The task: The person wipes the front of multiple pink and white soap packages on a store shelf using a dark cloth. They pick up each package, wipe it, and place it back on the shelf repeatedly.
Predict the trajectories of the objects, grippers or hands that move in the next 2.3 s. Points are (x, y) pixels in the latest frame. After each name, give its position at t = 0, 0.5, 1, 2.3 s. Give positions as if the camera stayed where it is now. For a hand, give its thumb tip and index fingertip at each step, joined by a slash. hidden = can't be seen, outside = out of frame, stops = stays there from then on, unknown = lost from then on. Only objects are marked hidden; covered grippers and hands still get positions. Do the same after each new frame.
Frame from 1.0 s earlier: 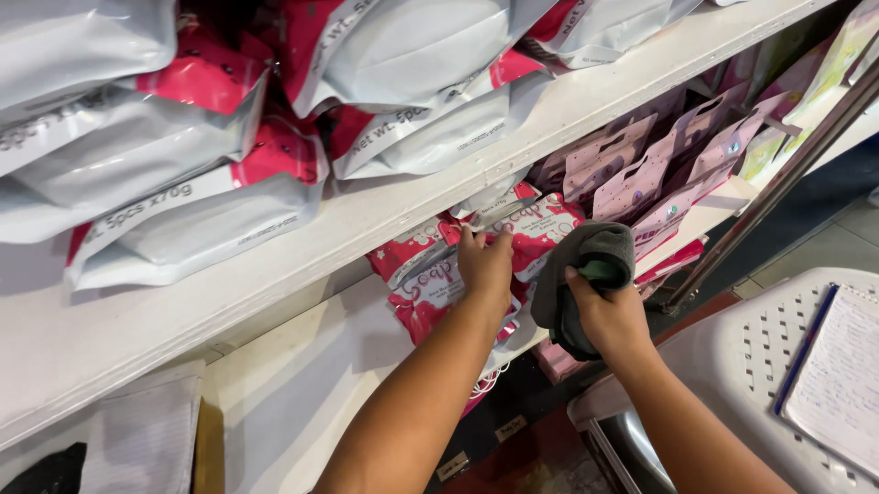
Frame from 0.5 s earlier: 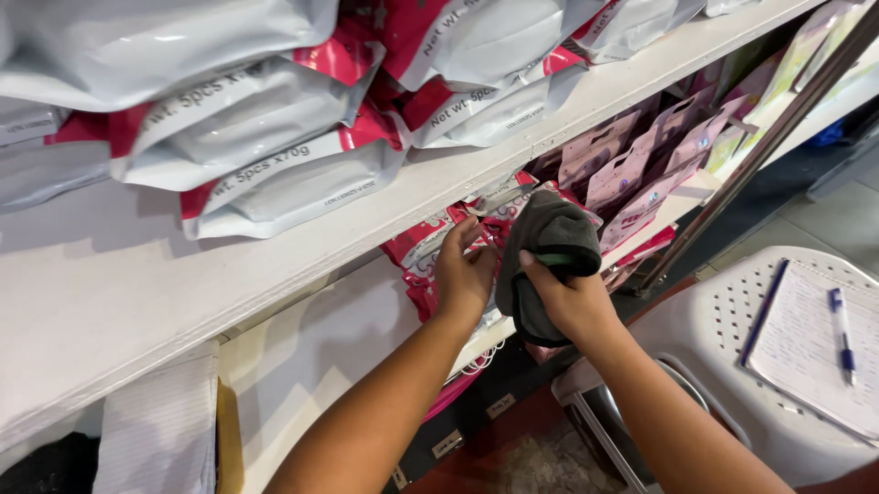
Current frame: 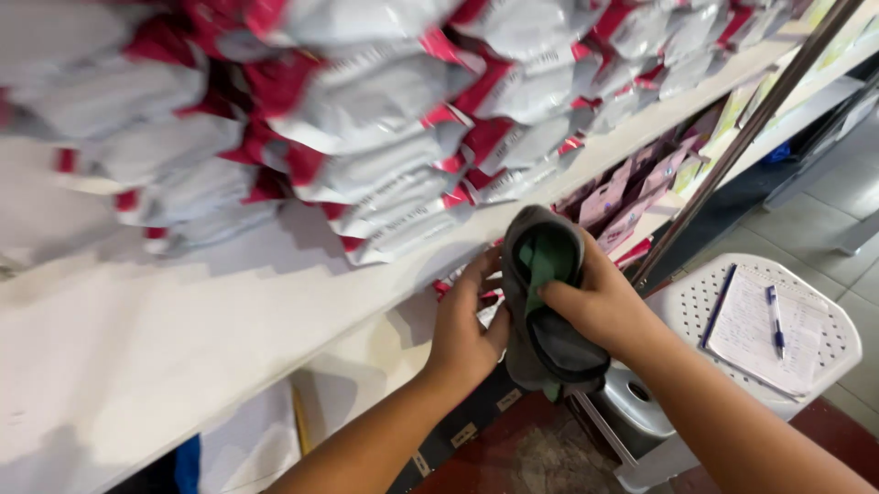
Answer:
dark grey cloth with green lining: (547, 299) (425, 249) (235, 196) (329, 31)
left hand: (502, 303)/(498, 245) (364, 277)/(337, 166) (174, 294)/(45, 28) (93, 6)/(92, 21)
right hand: (545, 287)/(543, 238) (417, 242)/(431, 156) (306, 63)/(332, 54) (312, 45)/(342, 13)

